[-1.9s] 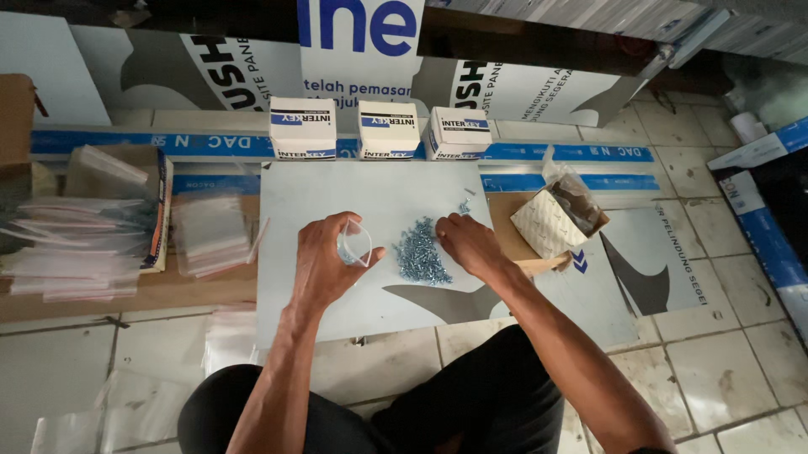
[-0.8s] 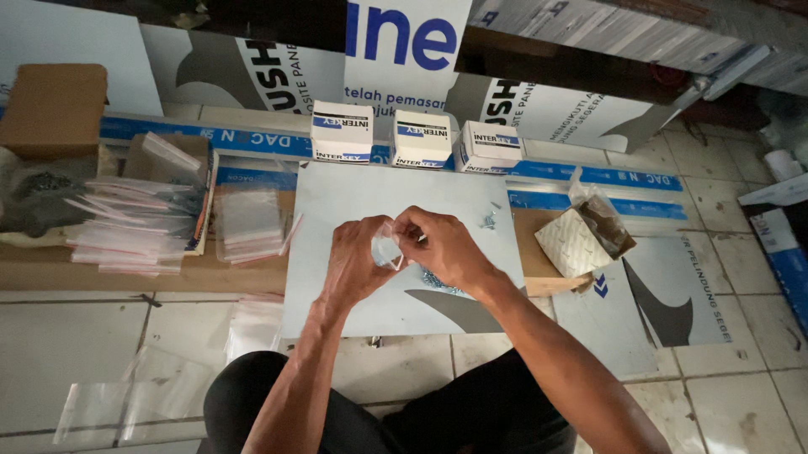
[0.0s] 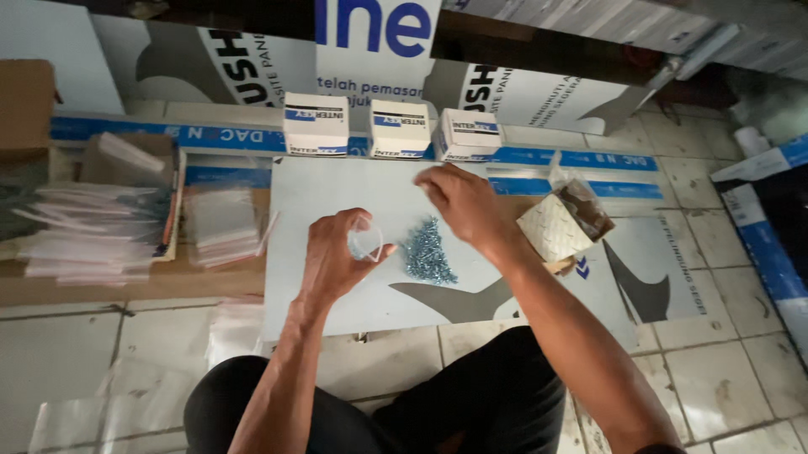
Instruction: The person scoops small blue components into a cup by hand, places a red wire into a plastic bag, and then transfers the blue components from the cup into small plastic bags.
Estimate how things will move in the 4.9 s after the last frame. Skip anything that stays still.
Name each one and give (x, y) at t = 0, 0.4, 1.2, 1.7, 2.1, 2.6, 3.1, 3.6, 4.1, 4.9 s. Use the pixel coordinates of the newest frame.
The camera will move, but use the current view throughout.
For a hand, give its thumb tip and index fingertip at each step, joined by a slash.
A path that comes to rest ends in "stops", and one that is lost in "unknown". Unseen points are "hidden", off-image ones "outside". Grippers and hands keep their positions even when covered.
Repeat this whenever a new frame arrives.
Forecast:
right hand: (423, 188)/(415, 185) (444, 224)/(429, 216) (456, 219)/(451, 213) (378, 227)/(377, 216) (366, 222)/(365, 220) (456, 210)/(447, 206) (448, 212)/(447, 221) (455, 229)/(453, 224) (457, 216)/(454, 207) (389, 224)/(385, 218)

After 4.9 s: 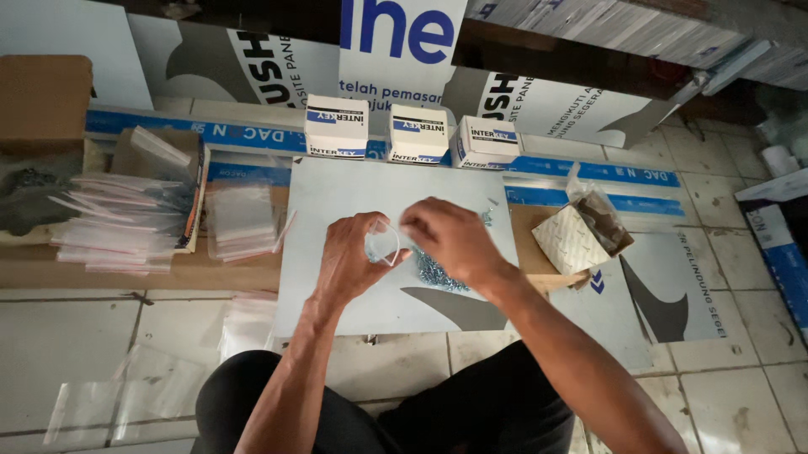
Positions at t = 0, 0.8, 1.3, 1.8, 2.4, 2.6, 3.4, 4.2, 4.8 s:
right hand: (405, 229)/(402, 223) (434, 194)/(434, 194) (450, 231)/(447, 225) (452, 219)/(451, 219) (384, 233)/(387, 227) (389, 228)/(385, 222) (472, 228)/(463, 224) (421, 213)/(419, 204) (471, 224)/(461, 223)

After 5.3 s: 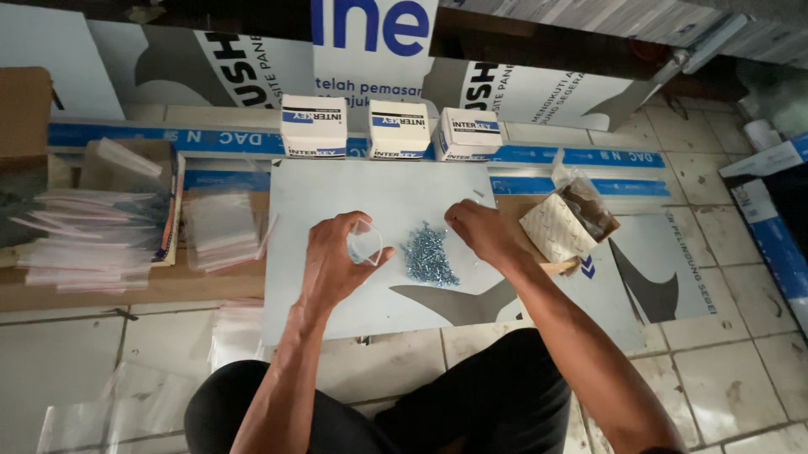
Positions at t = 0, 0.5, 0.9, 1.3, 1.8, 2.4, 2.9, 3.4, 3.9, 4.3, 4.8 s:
right hand: (451, 222)/(451, 220) (391, 222)/(376, 211) (449, 230)/(445, 224) (452, 222)/(448, 220) (451, 228)/(449, 229) (451, 233)/(450, 229) (379, 240)/(379, 233) (449, 240)/(447, 233) (448, 239)/(449, 236) (418, 228)/(419, 222) (454, 213)/(447, 210)

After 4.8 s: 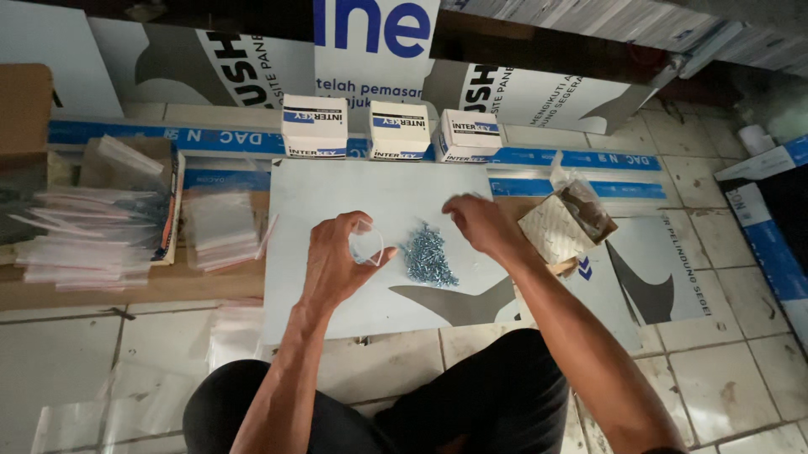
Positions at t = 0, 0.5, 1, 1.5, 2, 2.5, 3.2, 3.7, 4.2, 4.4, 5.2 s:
left hand: (392, 253)/(370, 223) (394, 252)/(371, 222) (390, 254)/(371, 225) (392, 253)/(371, 223) (393, 253)/(370, 225) (390, 252)/(367, 221) (391, 250)/(367, 221) (387, 252)/(363, 222) (387, 250)/(365, 220) (388, 252)/(365, 219) (381, 255)/(353, 225)
right hand: (454, 214)/(447, 211) (447, 231)/(447, 230) (390, 229)/(383, 220) (448, 245)/(445, 234) (412, 225)/(409, 217) (449, 210)/(444, 206) (407, 209)/(407, 200) (410, 208)/(411, 209) (414, 226)/(418, 226) (418, 229)/(419, 228) (375, 259)/(386, 245)

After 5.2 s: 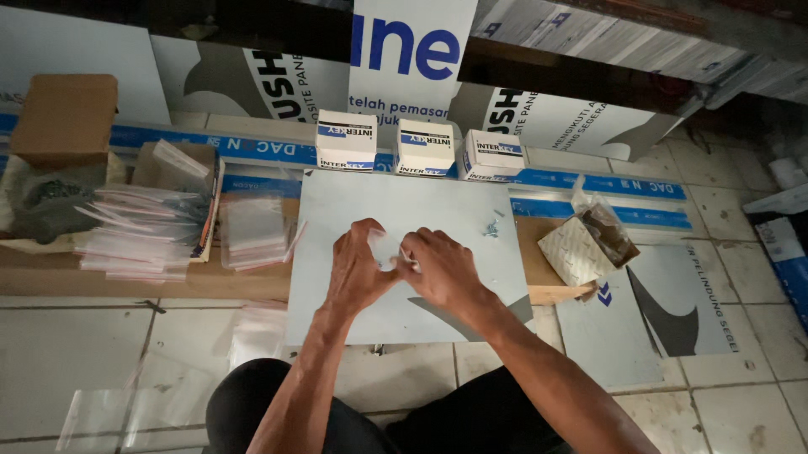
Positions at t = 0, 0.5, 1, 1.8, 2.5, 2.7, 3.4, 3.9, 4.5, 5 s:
small clear zip bag: (385, 253) (402, 267) (422, 273) (430, 300) (438, 289) (439, 270) (165, 81) (172, 160) (176, 167) (191, 151)
left hand: (404, 266)/(378, 235) (391, 251)/(391, 250) (394, 260)/(390, 258) (400, 264)/(402, 261) (403, 253)/(411, 253) (395, 245)/(394, 252) (122, 62)/(142, 55) (136, 143)/(148, 139) (141, 166)/(133, 184) (167, 153)/(172, 129)
right hand: (398, 269)/(409, 257) (413, 245)/(412, 252) (436, 254)/(436, 262) (429, 259)/(431, 265) (431, 250)/(430, 256) (443, 253)/(432, 229) (564, 393)/(572, 363) (578, 355)/(566, 350) (574, 365)/(565, 356) (575, 362)/(563, 358)

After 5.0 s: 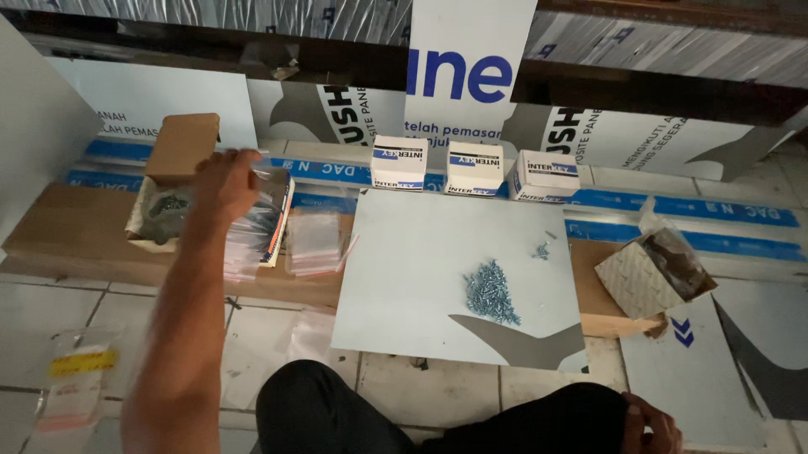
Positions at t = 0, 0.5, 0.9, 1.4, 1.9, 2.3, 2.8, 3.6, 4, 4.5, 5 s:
small clear zip bag: hidden hidden (313, 235) (322, 230) (404, 306) (421, 309) (423, 310) (441, 304) (442, 299) (447, 294) (447, 293)
left hand: (252, 177)/(258, 157) (325, 258)/(323, 242) (347, 269)/(325, 253) (313, 233)/(312, 239) (404, 286)/(416, 295) (419, 297)/(438, 293) (421, 302)/(448, 293) (444, 315)/(441, 311) (437, 310)/(446, 300) (436, 313)/(446, 290) (444, 314)/(448, 293)
right hand: (638, 404)/(625, 398) (637, 404)/(627, 398) (636, 405)/(628, 397) (638, 408)/(628, 396) (521, 325)/(506, 305) (449, 315)/(433, 315) (443, 318)/(436, 312) (440, 310)/(446, 320) (443, 310)/(440, 311) (445, 302)/(444, 307) (449, 301)/(443, 310)

